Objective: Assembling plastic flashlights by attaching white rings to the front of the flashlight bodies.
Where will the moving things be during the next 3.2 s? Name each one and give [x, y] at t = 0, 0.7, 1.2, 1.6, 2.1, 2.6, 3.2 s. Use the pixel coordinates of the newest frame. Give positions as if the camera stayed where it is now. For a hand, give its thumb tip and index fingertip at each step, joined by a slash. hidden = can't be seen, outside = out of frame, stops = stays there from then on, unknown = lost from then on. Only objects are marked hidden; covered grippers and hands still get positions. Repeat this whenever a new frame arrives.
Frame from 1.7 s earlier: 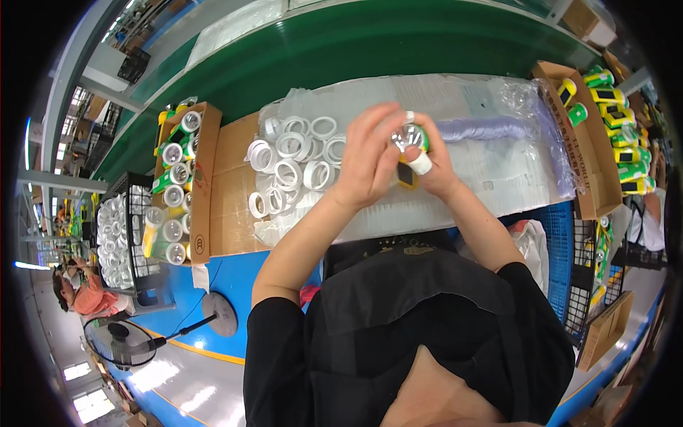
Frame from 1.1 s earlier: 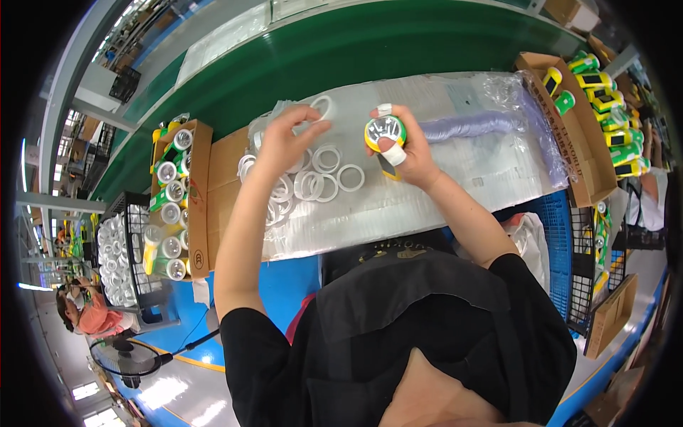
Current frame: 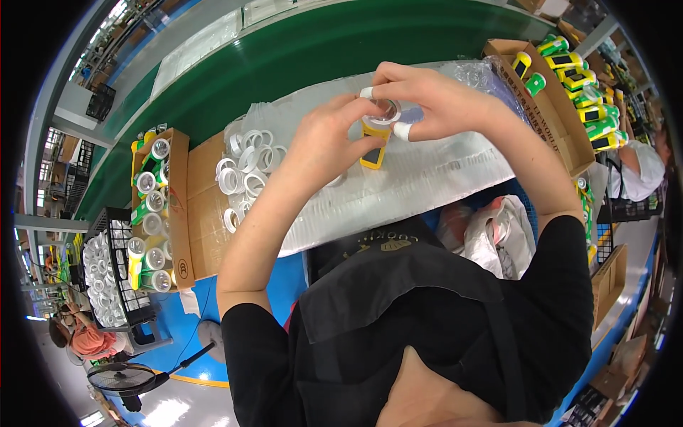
yellow and green flashlight: [376, 141] [378, 142] [375, 140] [375, 140] [371, 136] [369, 126] [136, 192]
white plastic ring: [382, 111] [388, 110] [383, 100] [382, 99] [372, 95] [350, 102] [130, 191]
left hand: [381, 140]/[381, 117] [396, 136]/[387, 114] [398, 127]/[385, 104] [395, 125]/[382, 101] [387, 123]/[371, 102] [370, 115]/[350, 102] [149, 168]/[130, 154]
right hand: [407, 122]/[379, 100] [410, 113]/[397, 99] [389, 118]/[394, 92] [384, 110]/[400, 87] [369, 109]/[388, 86] [355, 150]/[364, 125] [284, 136]/[279, 111]

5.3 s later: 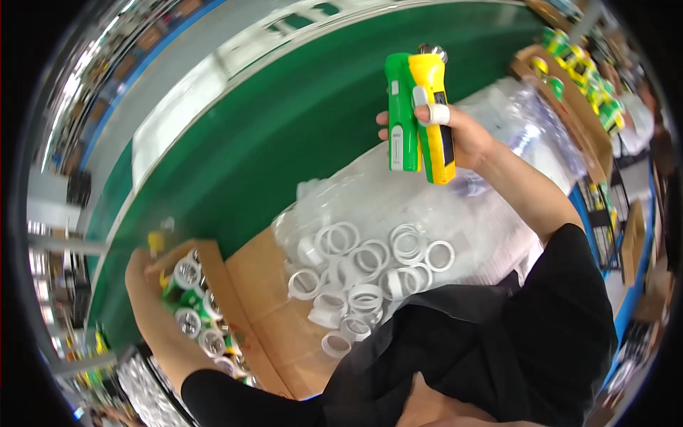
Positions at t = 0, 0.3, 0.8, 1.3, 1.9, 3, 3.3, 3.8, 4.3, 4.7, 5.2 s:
yellow and green flashlight: [401, 112] [495, 134] [458, 114] [433, 105] [505, 260] [536, 243] [531, 243] [522, 269] [510, 231] [504, 238] [511, 243]
yellow and green flashlight: [433, 117] [523, 149] [466, 106] [437, 132] stops
yellow and green flashlight: [158, 254] [123, 206] [418, 163] [413, 170] stops
white plastic ring: [439, 255] [439, 255] [439, 255] [439, 255] [439, 255] [439, 255] [439, 255] [439, 255] [440, 252] [479, 221] [513, 220]
left hand: [151, 249]/[156, 253] [126, 196]/[118, 197] [403, 147]/[395, 152] [376, 153]/[356, 149] [488, 244]/[481, 222] [462, 206]/[449, 176] [475, 215]/[466, 188] [511, 249]/[515, 223] [450, 255]/[445, 245] [490, 248]/[488, 238] [522, 249]/[522, 226]
right hand: [421, 109]/[390, 97] [520, 141]/[483, 117] [463, 129]/[433, 82] [454, 128]/[432, 103] [499, 278]/[487, 227] [539, 222]/[511, 208] [531, 221]/[505, 204] [512, 250]/[483, 233] [511, 226]/[487, 199] [497, 233]/[482, 206] [519, 232]/[511, 198]

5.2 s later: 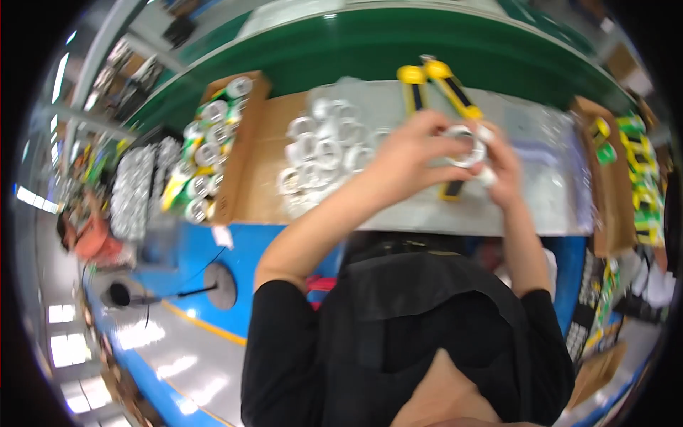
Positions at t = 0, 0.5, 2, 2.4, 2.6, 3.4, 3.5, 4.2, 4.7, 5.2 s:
yellow and green flashlight: [457, 171] [467, 174] [469, 163] [416, 199] [303, 124] hidden hidden hidden hidden hidden
yellow and green flashlight: [452, 90] [452, 90] [452, 90] [452, 90] [452, 90] [458, 88] [463, 88] [455, 174] [471, 209] [472, 211]
white plastic ring: [463, 146] [491, 160] [470, 135] [400, 164] [287, 109] hidden hidden hidden hidden hidden
left hand: [463, 178]/[466, 150] [484, 180]/[487, 156] [478, 161]/[469, 134] [425, 180]/[407, 156] [307, 102]/[292, 82] [308, 60]/[306, 52] [358, 62]/[353, 49] [429, 135]/[434, 132] [457, 159]/[454, 135] [460, 177]/[467, 146]
right hand: [468, 166]/[470, 129] [503, 168]/[493, 148] [451, 176]/[462, 149] [424, 241]/[405, 224] [397, 142]/[393, 123] [437, 82]/[448, 68] [437, 83]/[448, 64] [439, 180]/[451, 151] [479, 174]/[466, 162] [474, 183]/[462, 168]

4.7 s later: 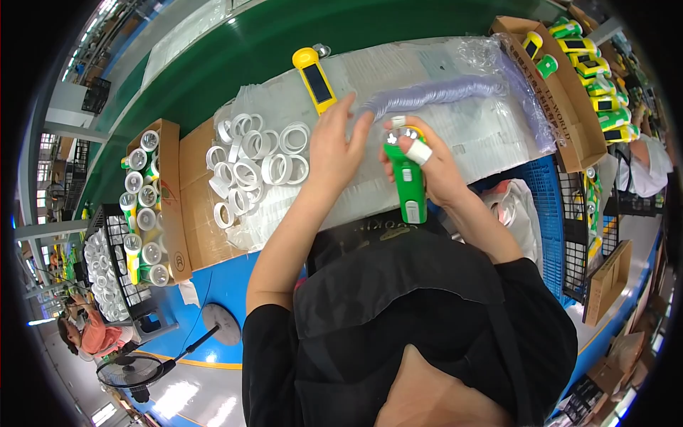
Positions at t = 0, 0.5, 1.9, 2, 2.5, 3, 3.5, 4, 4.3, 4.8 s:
yellow and green flashlight: [408, 176] [409, 178] [363, 143] [364, 143] [390, 141] [388, 141] [382, 146] [380, 146] [381, 146] [365, 137]
white plastic ring: [295, 137] [295, 137] [340, 112] [340, 113] [399, 108] [398, 115] [393, 107] [387, 102] [386, 102] [359, 105]
left hand: [374, 129]/[362, 105] [381, 148]/[376, 113] [351, 143]/[344, 119] [353, 148]/[348, 118] [406, 145]/[402, 114] [406, 144]/[398, 116] [399, 138]/[392, 111] [400, 134]/[393, 106] [399, 135]/[392, 107] [375, 130]/[359, 107]
right hand: [400, 138]/[384, 129] [396, 151]/[381, 137] [347, 135]/[339, 101] [350, 132]/[341, 96] [425, 122]/[395, 94] [417, 129]/[397, 98] [387, 126]/[408, 93] [385, 116]/[408, 81] [378, 120]/[408, 89] [361, 160]/[366, 122]

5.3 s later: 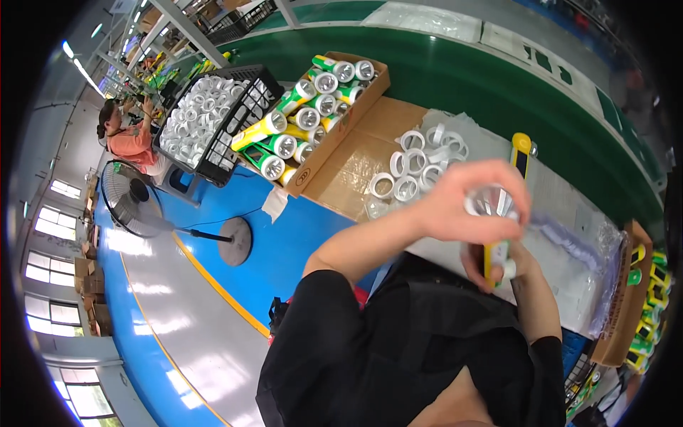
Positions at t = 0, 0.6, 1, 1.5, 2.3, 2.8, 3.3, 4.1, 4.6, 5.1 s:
yellow and green flashlight: [494, 237] [353, 58] [357, 55] stops
yellow and green flashlight: [521, 160] [517, 178] [522, 165] [509, 258] [527, 283] [523, 287] [521, 279] [526, 237] [520, 232] [530, 239]
white plastic ring: [492, 204] [369, 55] stops
white plastic ring: [485, 190] [485, 190] [485, 190] [485, 190] [485, 190] [485, 190] [485, 190] [486, 192] [537, 206] [552, 223]
left hand: [506, 230]/[510, 209] [381, 57]/[378, 47] [463, 73]/[460, 67] [538, 193]/[543, 203] [524, 229]/[529, 204] [537, 264]/[550, 251] [529, 265]/[548, 251] [489, 201]/[497, 175] [523, 222]/[532, 207] [531, 243]/[549, 224]
right hand: [497, 275]/[470, 254] [513, 158]/[530, 162] [518, 146]/[517, 141] [508, 246]/[513, 227] [554, 261]/[543, 246] [552, 264]/[527, 247] [544, 263]/[524, 238] [531, 231]/[534, 205] [521, 222]/[529, 200] [545, 239]/[561, 216]

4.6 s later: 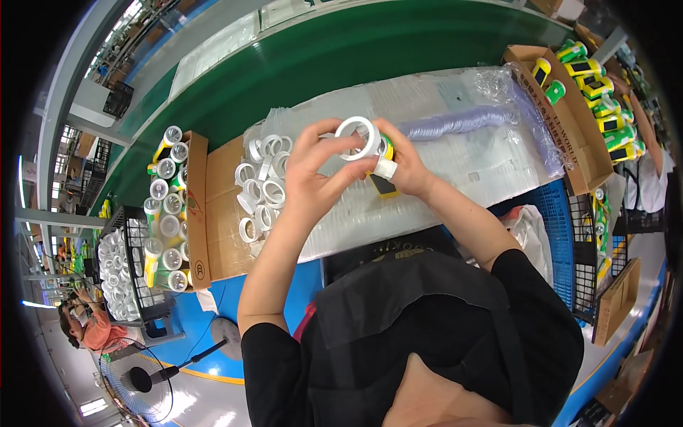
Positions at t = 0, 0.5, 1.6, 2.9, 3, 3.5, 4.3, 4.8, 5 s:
yellow and green flashlight: [380, 165] [390, 165] [401, 165] [383, 159] [373, 151] [335, 203] [138, 232] [146, 235] [146, 235]
white plastic ring: [356, 139] [386, 137] [401, 128] [372, 127] [356, 127] [289, 179] [139, 229] [150, 232] [150, 232]
left hand: [362, 162]/[355, 143] [387, 171]/[386, 141] [410, 157]/[405, 133] [387, 151]/[374, 127] [373, 149]/[355, 125] [326, 172]/[313, 160] [149, 220]/[137, 219] [139, 234]/[139, 229] [139, 261]/[138, 258]
right hand: [362, 162]/[358, 135] [399, 155]/[395, 120] [401, 141]/[411, 119] [372, 153]/[388, 118] [364, 184]/[380, 156] [353, 239]/[351, 218] [161, 194]/[143, 189] [171, 210]/[158, 199] [162, 212]/[148, 200]

